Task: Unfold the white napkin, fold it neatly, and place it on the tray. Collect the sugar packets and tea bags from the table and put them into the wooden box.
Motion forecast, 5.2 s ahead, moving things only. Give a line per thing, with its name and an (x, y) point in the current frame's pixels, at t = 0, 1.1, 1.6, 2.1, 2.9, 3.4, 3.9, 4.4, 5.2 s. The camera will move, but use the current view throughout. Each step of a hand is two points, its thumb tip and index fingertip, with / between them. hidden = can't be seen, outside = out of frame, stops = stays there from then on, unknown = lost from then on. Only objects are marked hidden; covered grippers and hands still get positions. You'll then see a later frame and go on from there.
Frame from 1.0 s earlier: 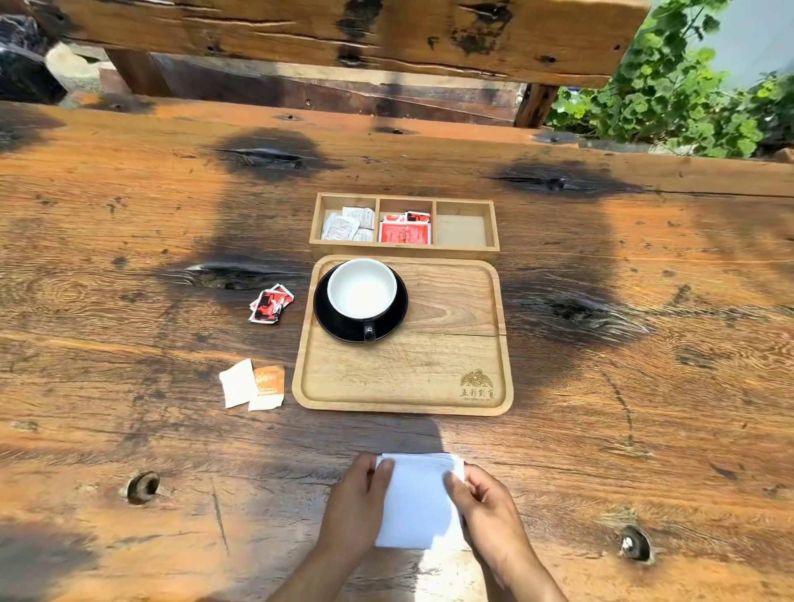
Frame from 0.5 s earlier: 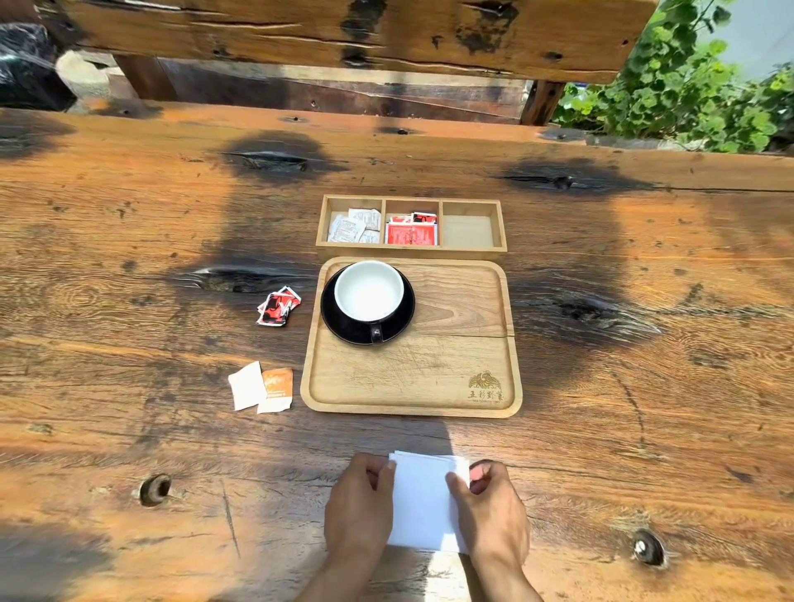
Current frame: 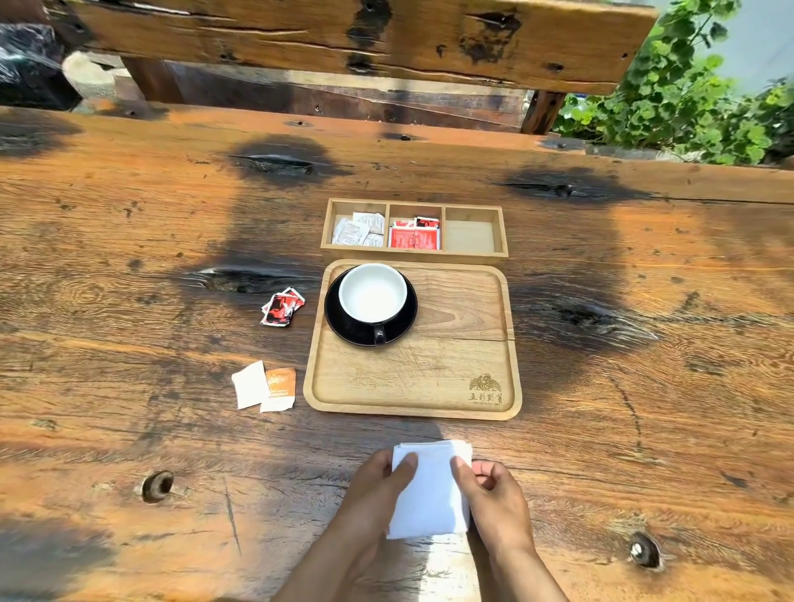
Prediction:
folded white napkin: (429, 489) (433, 413) (468, 311) (457, 299) stops
left hand: (414, 455)/(418, 460) (319, 444)/(319, 428) (336, 468)/(314, 436) (336, 461)/(315, 438) (333, 463)/(314, 440) (303, 446)/(298, 420) (275, 398)/(267, 370) (270, 402)/(275, 372) (273, 393)/(244, 376)
right hand: (452, 459)/(463, 470) (467, 429)/(469, 408) (479, 344)/(489, 321) (472, 326)/(481, 308) (474, 345)/(468, 339) (328, 305)/(321, 291) (282, 306)/(272, 283) (290, 309)/(271, 283) (287, 314)/(274, 288)

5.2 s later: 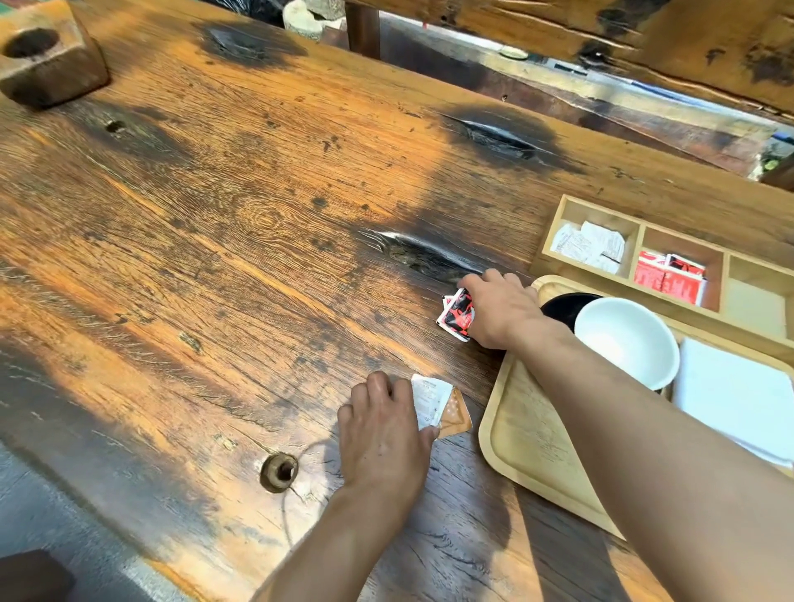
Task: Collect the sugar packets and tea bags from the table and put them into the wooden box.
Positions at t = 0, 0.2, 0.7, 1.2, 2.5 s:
bunch of red and black packets: (459, 315) (458, 320) (449, 331) (471, 307) (670, 274)
white and orange tea bags: (438, 405) (441, 413) (450, 418) (447, 394) (613, 242)
left hand: (438, 417)/(406, 379) (431, 425)/(412, 390) (449, 416)/(423, 384) (441, 393)/(439, 378) (599, 224)/(595, 205)
right hand: (472, 320)/(463, 282) (470, 327)/(474, 291) (451, 318)/(462, 307) (479, 291)/(481, 286) (711, 263)/(714, 246)

